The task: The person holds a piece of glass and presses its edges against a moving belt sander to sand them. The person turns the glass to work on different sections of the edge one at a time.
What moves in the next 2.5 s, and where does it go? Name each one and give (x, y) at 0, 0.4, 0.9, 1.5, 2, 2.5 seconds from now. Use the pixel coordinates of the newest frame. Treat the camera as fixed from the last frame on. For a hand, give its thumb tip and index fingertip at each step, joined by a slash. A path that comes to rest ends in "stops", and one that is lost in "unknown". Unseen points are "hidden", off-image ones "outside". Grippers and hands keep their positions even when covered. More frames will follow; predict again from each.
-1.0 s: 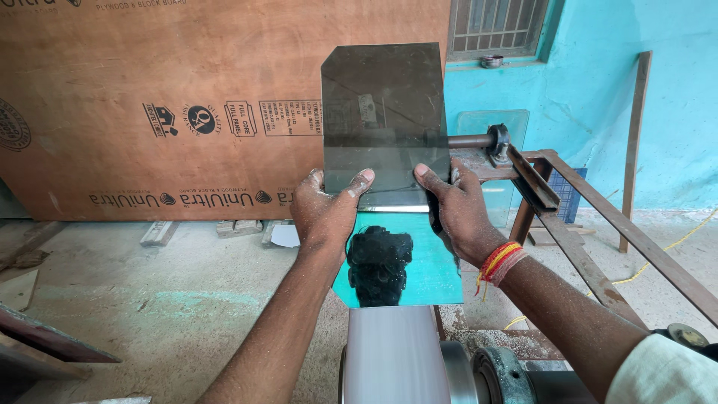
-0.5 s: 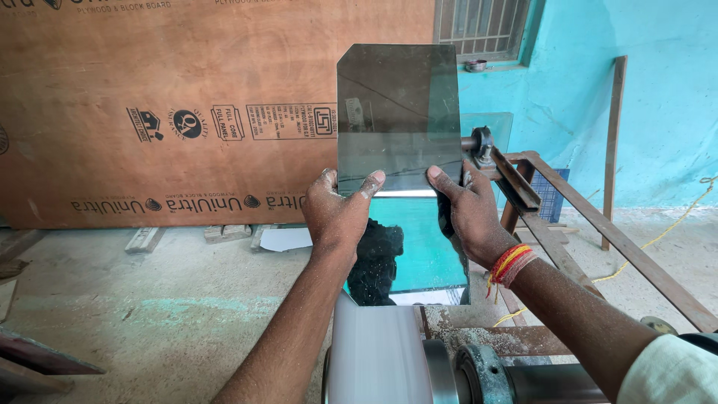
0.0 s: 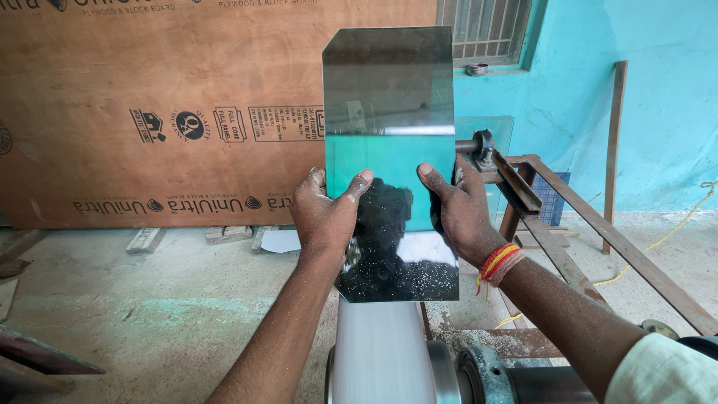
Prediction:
dark tinted glass pane: (392, 168) (356, 162) (335, 176) (374, 196) (402, 199) (384, 170)
left hand: (368, 177)/(353, 184) (332, 174)/(317, 183) (311, 182)/(287, 184) (349, 198)/(311, 198) (379, 200)/(339, 200) (358, 176)/(340, 187)
right hand: (424, 164)/(420, 162) (388, 161)/(384, 151) (366, 168)/(363, 168) (404, 185)/(401, 193) (431, 188)/(434, 204) (417, 162)/(413, 172)

